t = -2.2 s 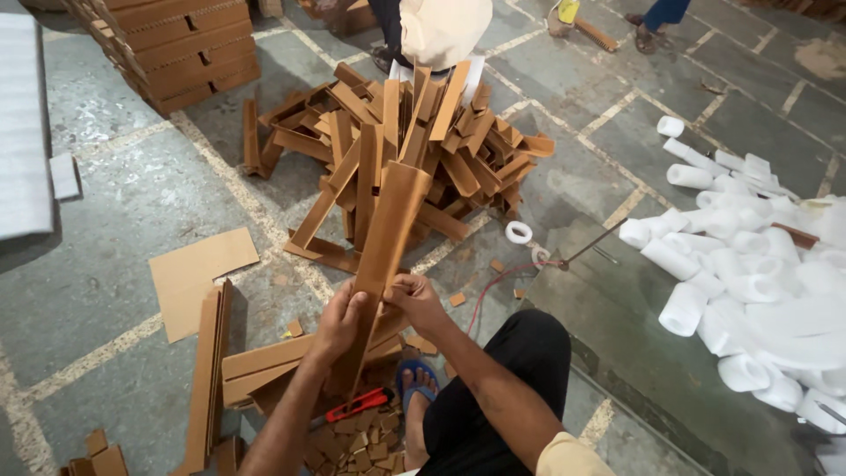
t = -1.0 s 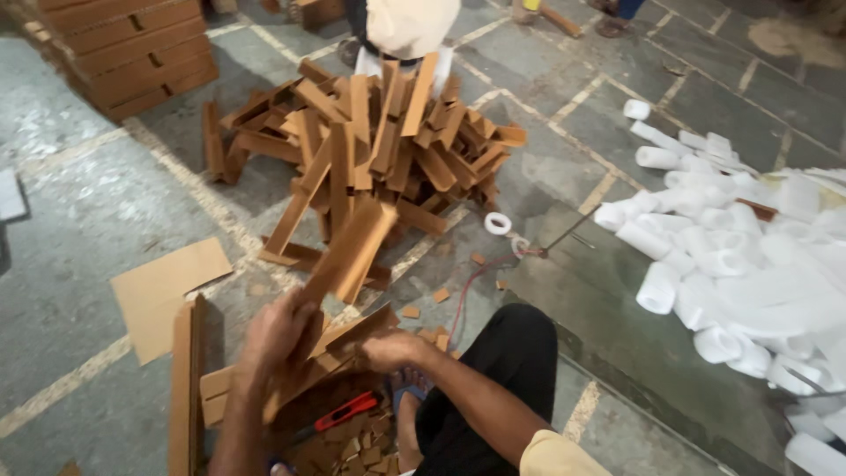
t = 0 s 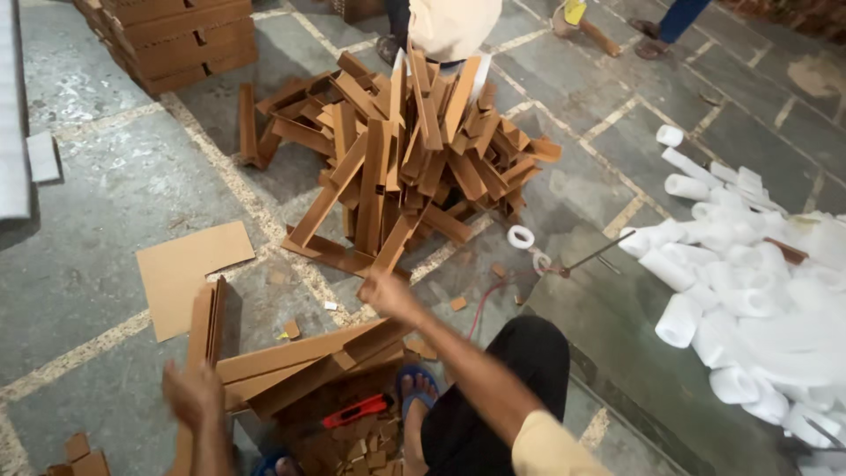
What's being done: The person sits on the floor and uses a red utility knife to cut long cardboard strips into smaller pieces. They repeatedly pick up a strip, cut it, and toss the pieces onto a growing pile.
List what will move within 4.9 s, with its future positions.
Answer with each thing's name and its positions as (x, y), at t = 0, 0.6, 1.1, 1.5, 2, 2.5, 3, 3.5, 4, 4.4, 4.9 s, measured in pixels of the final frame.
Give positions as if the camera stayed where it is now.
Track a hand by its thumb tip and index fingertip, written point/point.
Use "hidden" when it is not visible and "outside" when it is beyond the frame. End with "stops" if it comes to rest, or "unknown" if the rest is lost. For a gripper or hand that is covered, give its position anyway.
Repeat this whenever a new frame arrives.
red utility knife: (354, 411) (354, 411) (354, 411) (354, 411) (354, 411) (354, 411) (354, 411) (354, 411) (354, 411) (351, 423) (362, 427)
folded cardboard strip: (198, 364) (220, 321) (209, 362) (297, 332) (349, 371) (339, 368) (333, 374) (330, 370) (335, 366) (324, 365) (337, 362)
notched cardboard template strip: (337, 364) (347, 335) (352, 356) (348, 399) (354, 383) (340, 375) (335, 381) (331, 377) (334, 373) (324, 371) (337, 368)
left hand: (205, 358)/(167, 359) (229, 360)/(208, 367) (201, 380)/(178, 395) (255, 354)/(251, 350) (303, 384)/(307, 373) (250, 397)/(221, 394) (247, 404)/(236, 389) (242, 399)/(237, 396) (313, 362)/(315, 356) (320, 359)/(319, 358) (321, 356)/(321, 350)
right hand: (362, 293)/(364, 281) (382, 324)/(371, 320) (383, 333)/(373, 334) (376, 351)/(360, 345) (380, 344)/(372, 337) (417, 336)/(429, 308) (415, 328)/(412, 322) (412, 331)/(414, 329) (411, 324)/(415, 325) (372, 413)/(361, 408) (378, 423)/(374, 419)

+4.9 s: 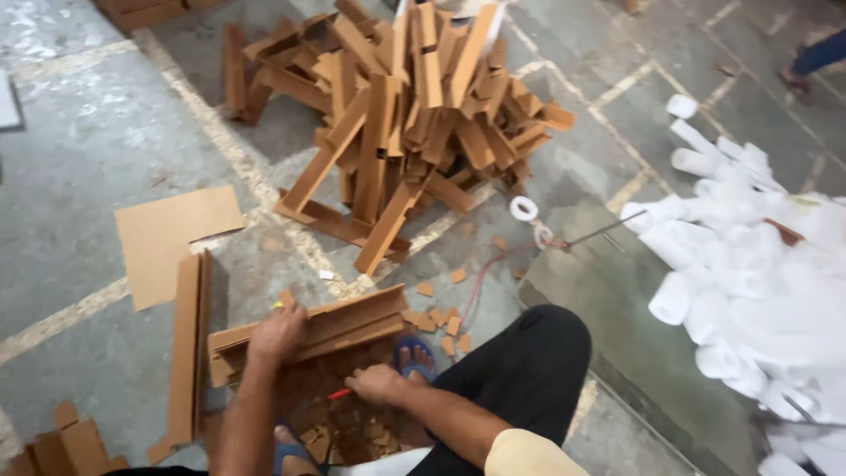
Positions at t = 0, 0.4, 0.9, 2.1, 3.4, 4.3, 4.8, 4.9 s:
red utility knife: (341, 394) (361, 346) (330, 324) (316, 313) (336, 300) (359, 374) stops
folded cardboard strip: (317, 333) (308, 330) (322, 310) (328, 311) (328, 311) (318, 316) (318, 313) (308, 293)
notched cardboard template strip: (317, 341) (309, 339) (319, 319) (321, 319) (326, 314) (321, 327) (321, 333) (325, 335)
left hand: (299, 321)/(299, 315) (293, 318)/(297, 312) (293, 317)/(294, 315) (302, 319)/(301, 315) (319, 302)/(319, 299) (312, 326)/(308, 300) (306, 343)/(311, 320) (308, 343)/(311, 323)
right hand: (356, 389)/(352, 384) (367, 357)/(360, 342) (338, 339)/(341, 318) (324, 325)/(333, 318) (343, 308)/(346, 305) (337, 338)/(333, 320) (331, 305)/(331, 307) (333, 292)/(326, 291)

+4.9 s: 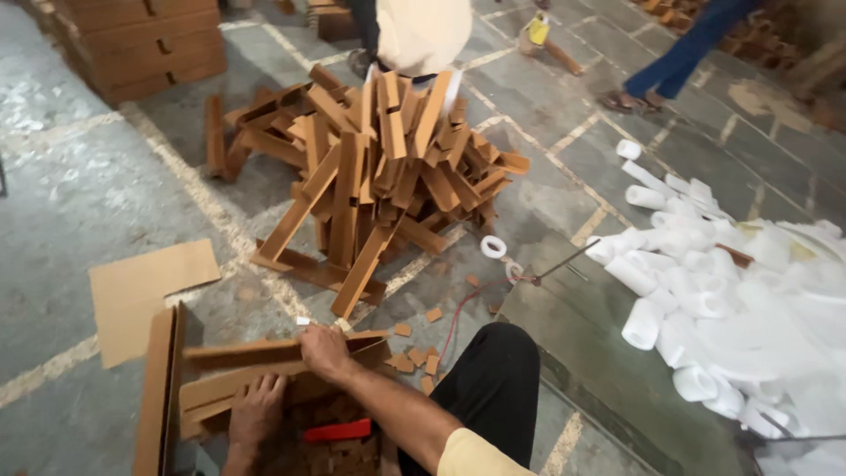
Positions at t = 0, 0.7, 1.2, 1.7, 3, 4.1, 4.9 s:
folded cardboard strip: (284, 349) (356, 298) (345, 315) (337, 328) (389, 171) stops
folded cardboard strip: (156, 390) (156, 390) (156, 390) (156, 390) (156, 390) (172, 362) (297, 403)
notched cardboard template strip: (299, 389) (315, 382) (315, 382) (315, 382) (315, 382) (303, 407) (302, 412)
left hand: (283, 399)/(286, 378) (335, 319)/(329, 319) (324, 316)/(324, 311) (322, 316)/(321, 309) (171, 398)/(138, 400) (167, 396)/(143, 408) (259, 422)/(252, 410)
right hand: (306, 344)/(300, 344) (350, 309)/(346, 301) (343, 317)/(344, 323) (335, 323)/(339, 332) (341, 347)/(332, 319) (339, 367)/(327, 365) (340, 363)/(336, 356)

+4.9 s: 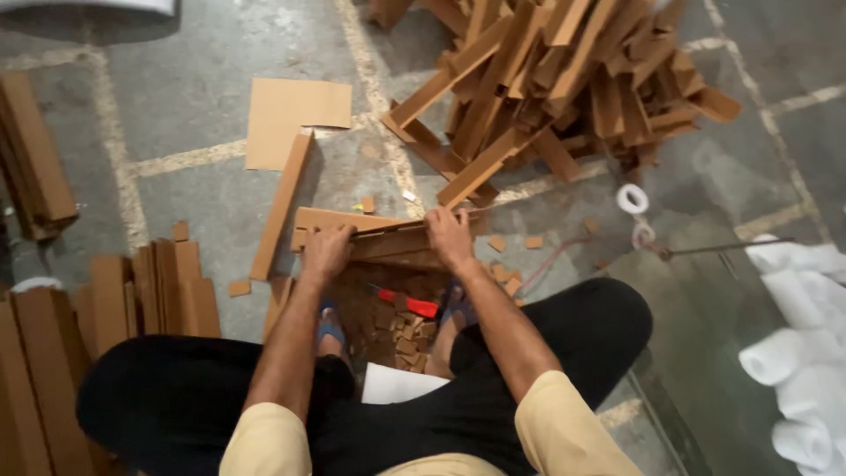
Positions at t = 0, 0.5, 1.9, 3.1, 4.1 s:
red utility knife: (404, 303) (404, 303) (404, 303) (406, 293) (427, 234)
folded cardboard strip: (390, 239) (360, 227) (382, 226) (384, 225) (395, 210)
notched cardboard template strip: (390, 250) (361, 237) (380, 236) (381, 233) (393, 219)
left hand: (351, 244)/(348, 232) (286, 229)/(242, 199) (301, 212)/(292, 207) (369, 214)/(369, 206) (377, 208)/(378, 204)
right hand: (431, 226)/(429, 218) (441, 224)/(452, 205) (465, 221)/(479, 211) (423, 307)/(420, 288) (427, 251)/(432, 229)

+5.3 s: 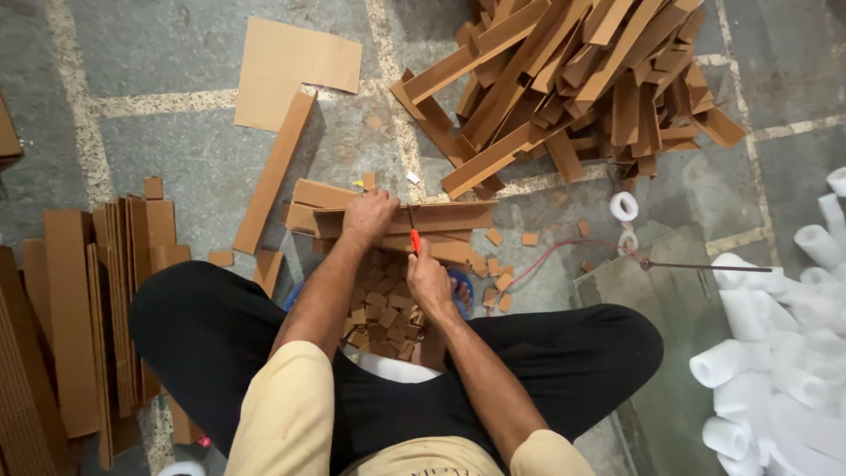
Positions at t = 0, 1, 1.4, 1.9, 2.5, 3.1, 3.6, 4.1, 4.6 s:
red utility knife: (415, 239) (403, 225) (423, 235) (420, 232) (418, 212) (405, 296) (392, 296) stops
folded cardboard strip: (404, 219) (391, 219) (394, 213) (405, 216) (408, 215) (409, 215) (404, 193) (487, 203) (472, 207)
notched cardboard template strip: (404, 227) (394, 227) (397, 223) (404, 223) (406, 221) (411, 226) (404, 252) (393, 250) (393, 250)
left hand: (387, 209)/(390, 207) (388, 214)/(394, 208) (389, 207)/(400, 198) (396, 206)/(398, 203) (399, 214)/(401, 210) (393, 223)/(404, 201) (383, 261)/(396, 245) (490, 254)/(487, 238) (487, 262)/(485, 254)
right hand: (411, 255)/(422, 242) (407, 236)/(411, 232) (415, 248)/(424, 244) (416, 248)/(428, 245) (418, 228)/(423, 229) (405, 272)/(412, 263) (431, 209)/(423, 203) (507, 242)/(502, 236) (497, 263)/(491, 259)

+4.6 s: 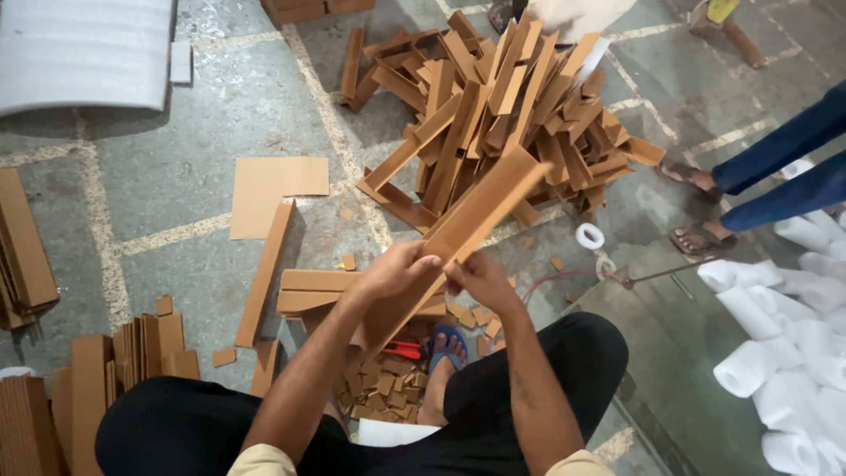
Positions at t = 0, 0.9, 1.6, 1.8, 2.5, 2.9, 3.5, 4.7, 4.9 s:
folded cardboard strip: (447, 251) (361, 220) (551, 91) (545, 87) stops
folded cardboard strip: (266, 274) (266, 274) (266, 274) (266, 274) (320, 236) (366, 289) (370, 290) (377, 279) (377, 263)
notched cardboard template strip: (330, 317) (330, 317) (330, 317) (330, 317) (391, 215) (325, 254) (328, 257) (321, 217) (347, 227)
left hand: (435, 260)/(437, 258) (359, 214)/(359, 207) (315, 249)/(313, 241) (237, 291)/(219, 292) (293, 258)/(296, 252) (337, 282)/(329, 283) (302, 287)/(297, 278) (285, 268)/(285, 272) (283, 247)/(273, 237)
right hand: (449, 264)/(446, 264) (411, 319)/(412, 309) (536, 127)/(538, 126) (427, 215)/(430, 209) (413, 281)/(402, 277) (418, 287)/(409, 271) (438, 274)/(442, 259) (445, 260)/(451, 250) (399, 288)/(395, 280)

